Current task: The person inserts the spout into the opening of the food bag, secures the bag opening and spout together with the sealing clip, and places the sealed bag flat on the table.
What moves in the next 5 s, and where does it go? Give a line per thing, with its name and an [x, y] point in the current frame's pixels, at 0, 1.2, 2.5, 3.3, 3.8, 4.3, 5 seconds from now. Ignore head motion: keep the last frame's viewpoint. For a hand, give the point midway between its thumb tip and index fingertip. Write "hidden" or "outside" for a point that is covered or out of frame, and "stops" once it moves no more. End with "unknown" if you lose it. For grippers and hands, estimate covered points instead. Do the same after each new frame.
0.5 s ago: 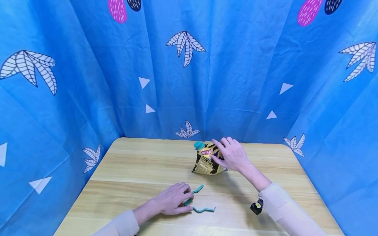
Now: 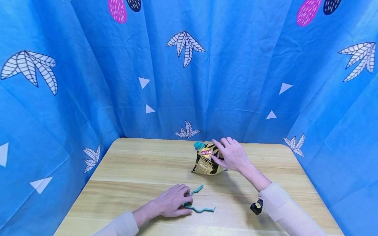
teal sealing clip: [194, 202] [194, 202] [188, 190] [186, 180] [186, 175] [189, 169] [192, 163]
left hand: [189, 209] [186, 209] [180, 198] [177, 189] [177, 185] [179, 179] [182, 172]

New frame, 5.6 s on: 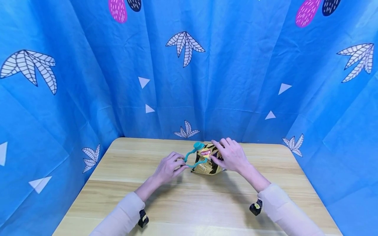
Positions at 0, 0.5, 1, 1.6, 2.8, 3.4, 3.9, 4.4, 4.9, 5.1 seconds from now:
teal sealing clip: [194, 159] [195, 156] [198, 153] [199, 151] [202, 147] stops
left hand: [184, 168] [185, 165] [188, 162] [190, 160] [192, 155] stops

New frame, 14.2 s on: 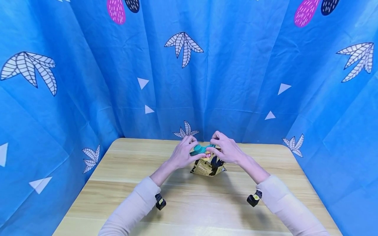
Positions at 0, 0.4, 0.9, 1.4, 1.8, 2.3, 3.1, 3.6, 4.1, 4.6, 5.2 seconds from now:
gold and black snack bag: [208, 163] [208, 163] [208, 163] [208, 164] [207, 164] [207, 164] [208, 163] [208, 163] [207, 164] [207, 166] [205, 172]
teal sealing clip: [201, 150] [201, 150] [202, 151] [202, 151] [200, 151] [199, 151] [198, 150] [197, 149] [195, 150] [194, 151] [192, 155]
teal capped spout: [198, 148] [198, 148] [198, 148] [197, 149] [195, 149] [194, 149] [194, 148] [194, 147] [191, 147] [190, 149] [188, 152]
left hand: [200, 153] [200, 153] [200, 153] [199, 154] [197, 155] [196, 155] [192, 154] [192, 154] [189, 154] [188, 156] [186, 160]
right hand: [208, 150] [209, 150] [209, 150] [212, 149] [217, 151] [224, 153] [229, 154] [230, 155] [229, 155] [228, 157] [227, 161]

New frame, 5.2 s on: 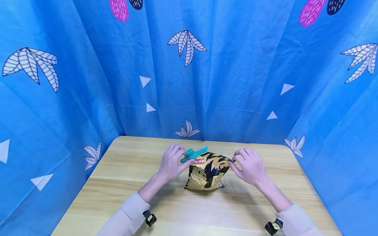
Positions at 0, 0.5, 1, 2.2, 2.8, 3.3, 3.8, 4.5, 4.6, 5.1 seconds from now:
teal sealing clip: [194, 155] [194, 155] [194, 151] [194, 146] [193, 145] [194, 144] [195, 144] [196, 145] [196, 146] [196, 149]
teal capped spout: [190, 151] [190, 151] [190, 148] [190, 143] [190, 141] [191, 141] [191, 141] [193, 143] [193, 143] [194, 146]
left hand: [187, 160] [188, 160] [188, 156] [188, 152] [188, 149] [188, 148] [189, 148] [190, 150] [190, 150] [190, 153]
right hand: [229, 161] [228, 160] [227, 157] [224, 152] [223, 150] [223, 150] [224, 150] [224, 152] [224, 153] [223, 155]

